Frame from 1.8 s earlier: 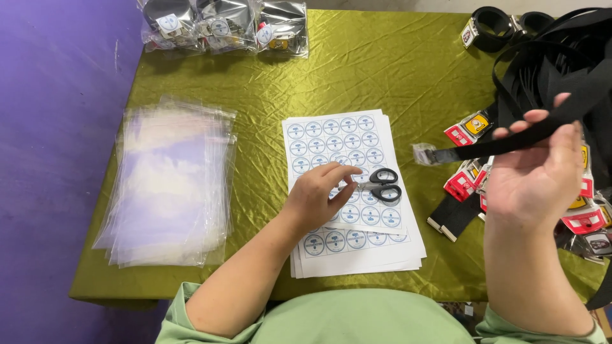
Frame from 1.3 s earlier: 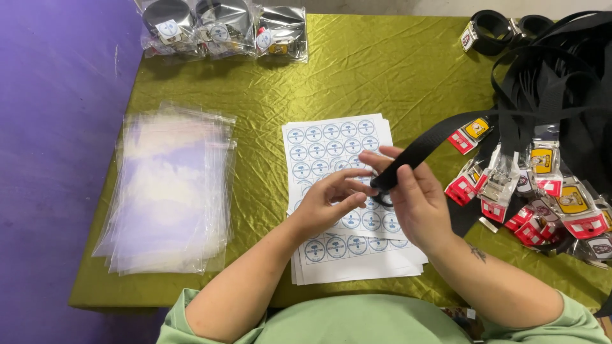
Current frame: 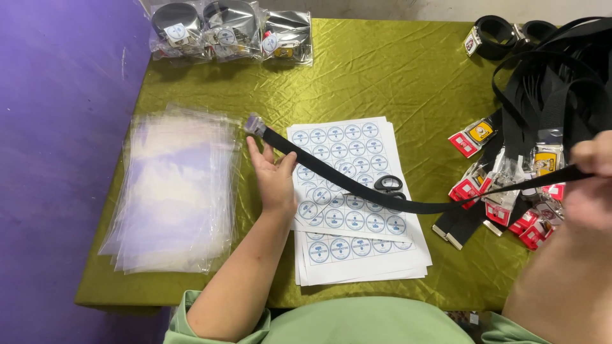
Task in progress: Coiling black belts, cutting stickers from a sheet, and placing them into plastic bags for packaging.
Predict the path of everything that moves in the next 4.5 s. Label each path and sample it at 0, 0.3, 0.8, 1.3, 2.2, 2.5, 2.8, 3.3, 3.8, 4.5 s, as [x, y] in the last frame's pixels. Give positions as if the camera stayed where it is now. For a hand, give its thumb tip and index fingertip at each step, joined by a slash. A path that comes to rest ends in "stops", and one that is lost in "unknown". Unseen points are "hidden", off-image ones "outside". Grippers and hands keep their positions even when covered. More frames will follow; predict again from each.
black belt with silver buckle: [392, 202] [402, 209] [399, 219] [391, 226] [388, 150] [383, 153] [382, 162] [369, 144] [353, 165] [353, 153]
left hand: [292, 155]/[248, 141] [304, 155]/[282, 129] [312, 179]/[309, 137] [285, 166]/[295, 136] [313, 170]/[311, 163] [297, 165]/[302, 152] [294, 163]/[295, 165] [322, 173]/[308, 176] [327, 173]/[305, 142] [257, 140]/[261, 126]
right hand: outside/[588, 151] [428, 152]/[414, 152] [414, 158]/[412, 153] [403, 172]/[401, 146] [442, 142]/[436, 135] [405, 201]/[394, 192] [428, 182]/[415, 178] [422, 156]/[418, 154] [406, 163]/[416, 138] [448, 149]/[442, 131]

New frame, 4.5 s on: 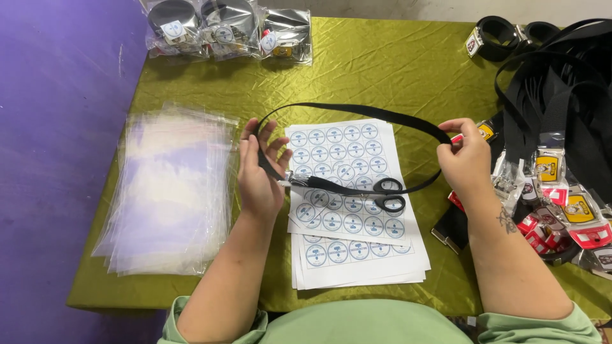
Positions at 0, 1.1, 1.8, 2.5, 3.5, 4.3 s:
black belt with silver buckle: [352, 153] [367, 157] [371, 158] [358, 152] [353, 142] [359, 147]
left hand: [254, 139]/[257, 125] [313, 163]/[313, 129] [290, 181]/[297, 171] [299, 168]/[302, 166] [314, 168]/[305, 128] [278, 148]/[282, 135]
right hand: [448, 150]/[442, 132] [381, 172]/[377, 165] [368, 191]/[366, 168] [392, 169]/[384, 172] [365, 183]/[359, 172] [380, 180]/[377, 175]

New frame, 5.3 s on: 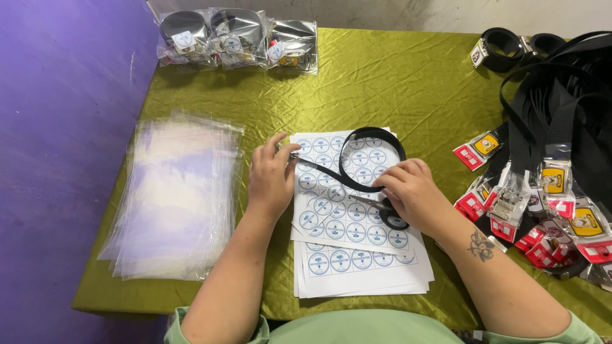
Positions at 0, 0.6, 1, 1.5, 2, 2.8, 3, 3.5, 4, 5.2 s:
black belt with silver buckle: [366, 161] [375, 162] [375, 162] [368, 163] [374, 160] [366, 164] [358, 167] stops
left hand: [293, 162]/[298, 150] [310, 175]/[318, 163] [312, 175]/[320, 164] [304, 169]/[313, 157] [298, 165]/[306, 153] [309, 172]/[318, 161] [309, 174]/[322, 157] [320, 183]/[332, 168] [327, 186]/[336, 162] [326, 187]/[332, 162]
right hand: [383, 190]/[375, 184] [380, 184]/[376, 172] [367, 194]/[365, 178] [379, 193]/[372, 188] [404, 181]/[397, 179] [381, 180]/[373, 179] [379, 184]/[373, 183] [382, 179]/[375, 177] [364, 192]/[356, 184] [373, 189]/[379, 183]

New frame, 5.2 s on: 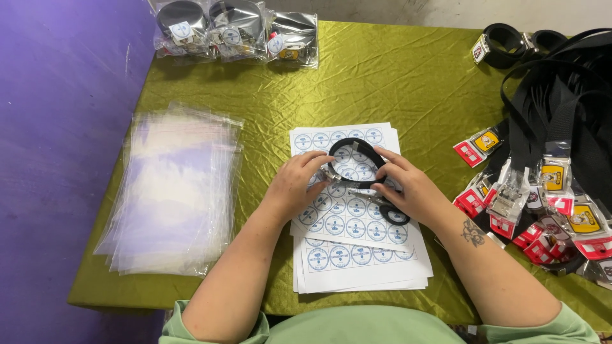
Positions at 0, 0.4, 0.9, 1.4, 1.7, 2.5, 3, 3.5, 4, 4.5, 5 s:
black belt with silver buckle: [356, 164] [358, 164] [363, 162] [358, 171] [353, 165] [334, 148] [361, 167] [365, 166] [364, 165] [360, 168] [355, 171]
left hand: [326, 183]/[333, 158] [327, 183]/[335, 167] [324, 179]/[330, 167] [327, 185]/[333, 161] [333, 191]/[336, 168] [323, 177]/[322, 163] [335, 188]/[340, 165] [320, 173]/[326, 158] [324, 170]/[327, 152] [333, 178]/[340, 154] [329, 180]/[341, 168]
right hand: [374, 186]/[380, 180] [375, 187]/[373, 174] [374, 185]/[366, 180] [370, 196]/[375, 188] [372, 189]/[373, 177] [363, 211]/[359, 200] [364, 193]/[359, 185] [371, 190]/[373, 182] [376, 180]/[384, 178] [369, 192]/[373, 184] [366, 195]/[364, 184]

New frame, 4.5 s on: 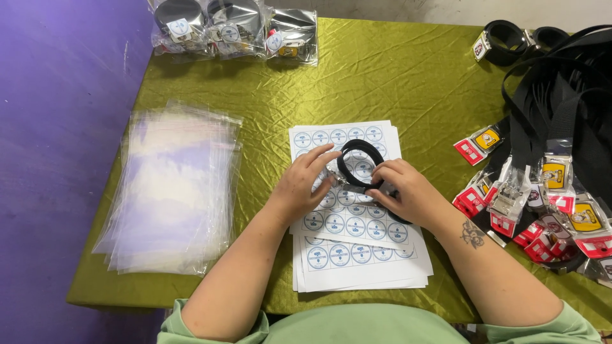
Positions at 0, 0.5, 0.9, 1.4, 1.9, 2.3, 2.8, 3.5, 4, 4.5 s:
black belt with silver buckle: [360, 166] [354, 170] [348, 171] [350, 169] [357, 167] [358, 162] [361, 164] [358, 166] [361, 165] [350, 174]
left hand: [333, 177]/[339, 153] [329, 179]/[340, 166] [331, 187]/[333, 183] [334, 189]/[342, 176] [340, 201]/[341, 161] [329, 187]/[335, 159] [338, 188]/[345, 158] [332, 183]/[338, 155] [335, 182]/[340, 158] [350, 193]/[334, 142]
right hand: [368, 190]/[373, 183] [366, 194]/[363, 183] [363, 195]/[356, 182] [365, 193]/[358, 184] [368, 191]/[357, 180] [364, 190]/[353, 173] [360, 191]/[354, 171] [362, 190]/[365, 184] [368, 186]/[369, 179] [373, 187]/[368, 185]

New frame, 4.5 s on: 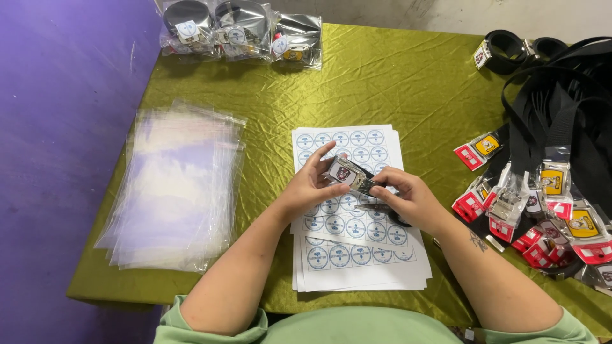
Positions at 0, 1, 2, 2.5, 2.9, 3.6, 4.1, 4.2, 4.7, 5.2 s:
black belt with silver buckle: [351, 176] [371, 157] [397, 137] [395, 134] [394, 134] [391, 137] [392, 142] [385, 152] [370, 161] [380, 161]
clear plastic bag: hidden [183, 179] [300, 171] [315, 158] [312, 149] [314, 148] [316, 137] [316, 136] [324, 134] [327, 128]
left hand: [351, 194]/[336, 144] [210, 154]/[174, 145] [351, 198]/[357, 158] [355, 204]/[352, 199] [307, 162]/[308, 135] [320, 166]/[332, 152] [326, 167]/[332, 140] [327, 168]/[332, 136] [332, 172]/[337, 139] [352, 180]/[377, 160]
right hand: [374, 189]/[369, 188] [385, 174]/[385, 170] [409, 148]/[403, 153] [406, 153]/[402, 154] [407, 156]/[403, 155] [404, 162]/[401, 156] [402, 170]/[400, 163] [399, 181]/[399, 173] [382, 180]/[385, 176] [384, 178]/[389, 173]

